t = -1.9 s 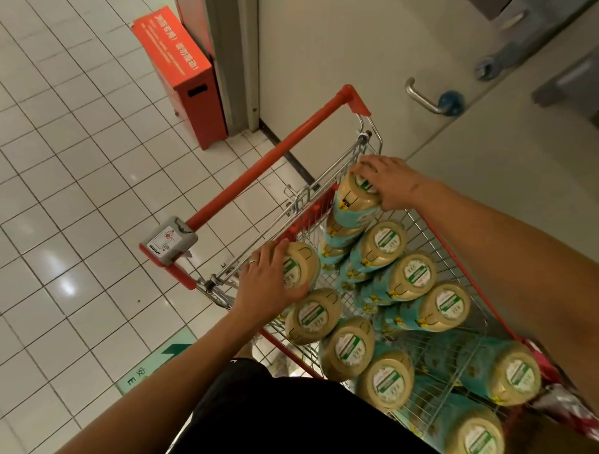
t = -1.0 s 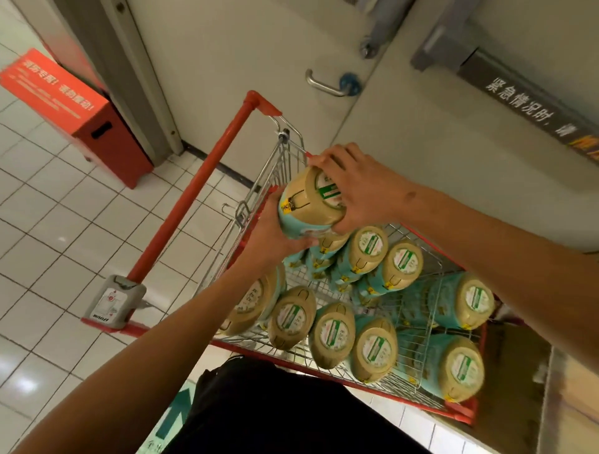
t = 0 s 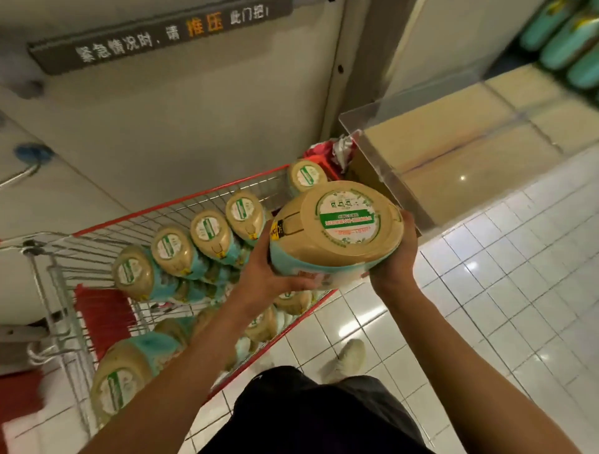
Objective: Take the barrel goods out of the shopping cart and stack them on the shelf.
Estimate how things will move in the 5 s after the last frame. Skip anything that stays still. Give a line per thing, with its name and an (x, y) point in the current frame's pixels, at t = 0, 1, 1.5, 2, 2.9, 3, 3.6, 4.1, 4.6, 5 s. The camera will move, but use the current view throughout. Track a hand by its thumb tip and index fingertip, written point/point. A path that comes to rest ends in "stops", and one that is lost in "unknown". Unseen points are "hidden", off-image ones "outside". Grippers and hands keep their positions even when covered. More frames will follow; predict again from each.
teal detergent jug with gold lid: (335, 234) outside outside (598, 94) (568, 83) (559, 77) (527, 39) (526, 33) stops
left hand: (316, 281)/(287, 227) (586, 236)/(532, 212) outside/(572, 131) outside/(561, 112) (570, 106)/(533, 101) (563, 97)/(527, 94) (523, 63)/(495, 55) (529, 52)/(494, 49) (517, 56)/(493, 46) (530, 60)/(512, 63)
right hand: (389, 208)/(371, 214) outside outside outside outside/(576, 82) (587, 72)/(566, 78) (561, 30)/(538, 40) (556, 26)/(542, 29) (553, 29)/(535, 38) (580, 37)/(558, 48)

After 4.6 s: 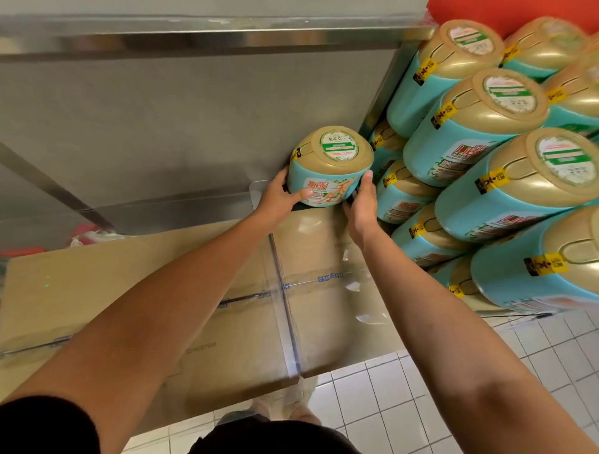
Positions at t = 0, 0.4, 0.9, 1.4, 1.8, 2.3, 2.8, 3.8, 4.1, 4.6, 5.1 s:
left hand: (310, 195)/(294, 170) (297, 217)/(286, 208) (254, 439)/(259, 425) outside outside outside outside outside outside outside outside
right hand: (365, 173)/(353, 174) (369, 205)/(354, 206) (363, 354)/(346, 357) outside outside outside outside outside outside outside outside

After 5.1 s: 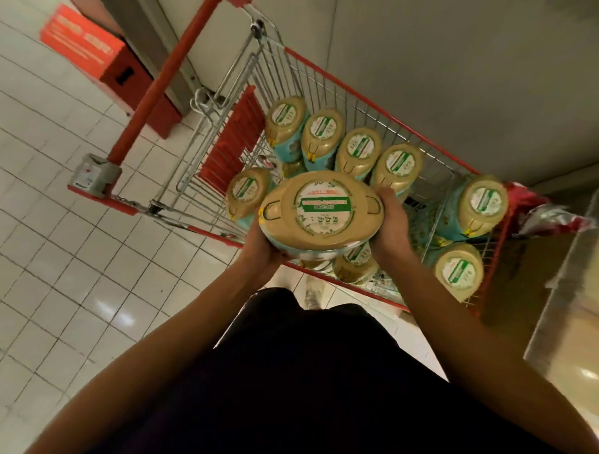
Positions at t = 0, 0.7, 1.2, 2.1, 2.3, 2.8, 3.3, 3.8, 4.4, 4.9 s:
teal detergent jug with gold lid: (321, 214) (372, 315) outside outside outside outside outside outside outside outside
left hand: (275, 209)/(294, 215) (326, 266)/(347, 285) (478, 415)/(475, 430) outside outside outside outside outside outside outside
right hand: (371, 190)/(361, 198) (438, 349)/(423, 352) outside outside outside outside outside outside outside outside

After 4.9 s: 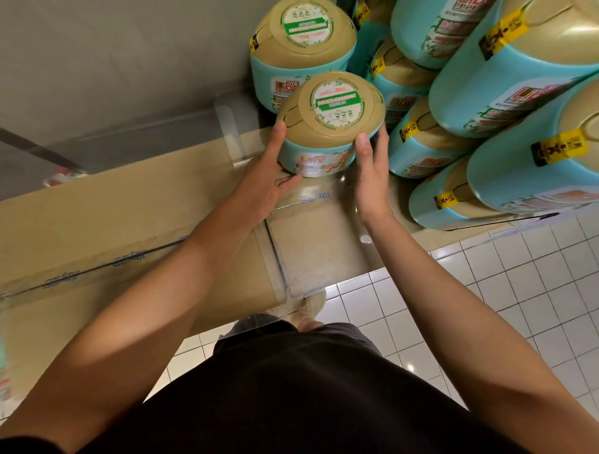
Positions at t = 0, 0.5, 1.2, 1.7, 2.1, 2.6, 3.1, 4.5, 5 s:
left hand: (290, 121)/(293, 132) (290, 112)/(291, 123) (274, 223)/(285, 224) (277, 367)/(288, 348) outside outside outside outside outside
right hand: (354, 134)/(370, 119) (355, 120)/(364, 109) (354, 224)/(347, 211) (380, 323)/(365, 316) (303, 428)/(289, 428) outside outside outside outside

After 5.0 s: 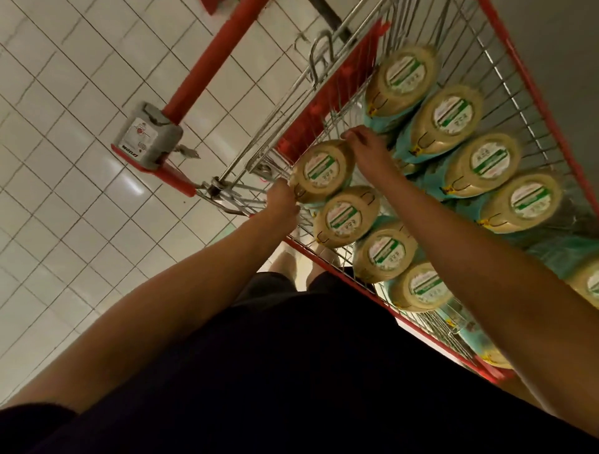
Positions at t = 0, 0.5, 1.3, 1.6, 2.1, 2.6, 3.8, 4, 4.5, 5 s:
teal detergent jug with gold lid: (322, 172) (322, 170) (344, 173) (393, 241) outside outside outside outside outside outside
left hand: (286, 187)/(293, 187) (287, 184)/(301, 183) (310, 164)/(331, 164) (350, 192)/(368, 210) (505, 412)/(490, 424) outside outside outside outside outside
right hand: (347, 136)/(343, 142) (350, 142)/(348, 151) (395, 129)/(390, 145) (470, 256)/(454, 254) outside outside outside outside outside outside

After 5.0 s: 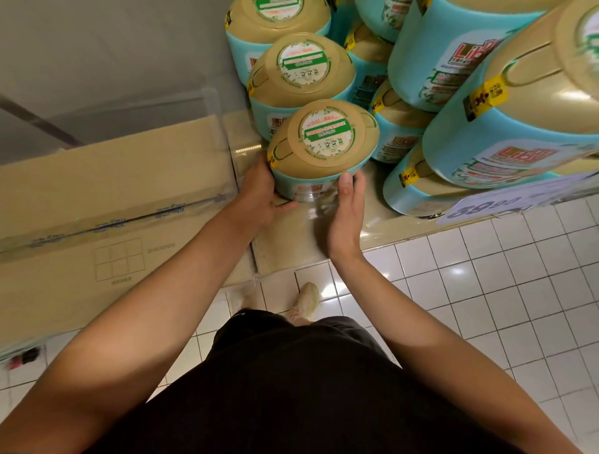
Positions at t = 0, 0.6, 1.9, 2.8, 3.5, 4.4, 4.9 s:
left hand: (270, 150)/(288, 158) (264, 170)/(279, 180) outside outside outside outside outside
right hand: (344, 174)/(340, 167) (345, 199)/(351, 187) outside outside outside outside outside

